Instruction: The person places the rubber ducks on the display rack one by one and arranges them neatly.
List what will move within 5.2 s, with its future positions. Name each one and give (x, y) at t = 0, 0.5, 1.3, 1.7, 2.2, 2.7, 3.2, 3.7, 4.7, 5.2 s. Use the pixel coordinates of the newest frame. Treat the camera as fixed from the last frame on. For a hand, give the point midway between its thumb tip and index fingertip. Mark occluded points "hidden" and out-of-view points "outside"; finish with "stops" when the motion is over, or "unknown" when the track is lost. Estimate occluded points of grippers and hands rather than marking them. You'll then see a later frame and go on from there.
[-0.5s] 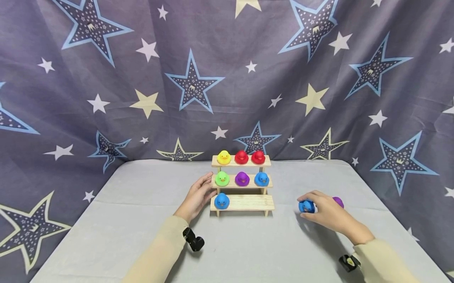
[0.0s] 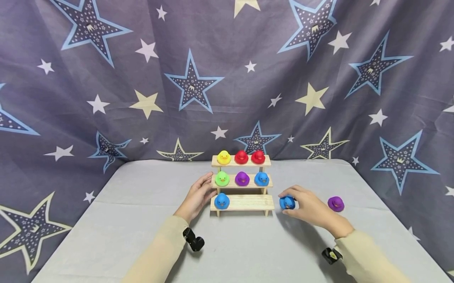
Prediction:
blue rubber duck: (287, 203) (267, 203) (247, 201) (244, 201) stops
right hand: (277, 203) (258, 204) (238, 202) (235, 203) (234, 203) (234, 202) (237, 201) (245, 201) (280, 200) (300, 196)

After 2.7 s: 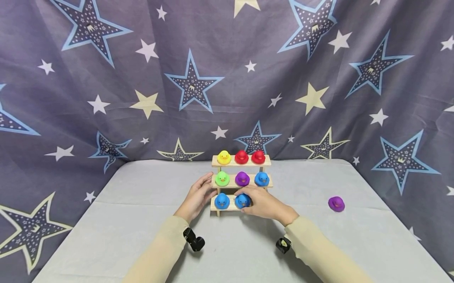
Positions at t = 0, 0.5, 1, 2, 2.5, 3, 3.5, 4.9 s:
right hand: (234, 202) (237, 201) (245, 201) (280, 200) (300, 196) (317, 196) (325, 201) (324, 198)

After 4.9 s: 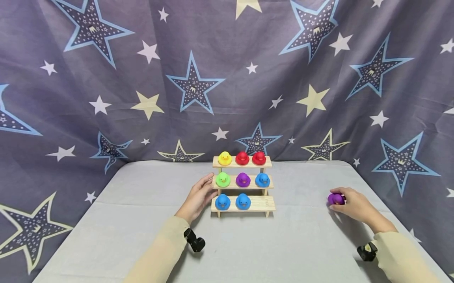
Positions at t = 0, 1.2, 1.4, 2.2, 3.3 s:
purple rubber duck: (336, 200) (298, 200) (289, 200) (267, 202) hidden
right hand: (324, 199) (289, 200) (280, 200) (260, 202) unknown

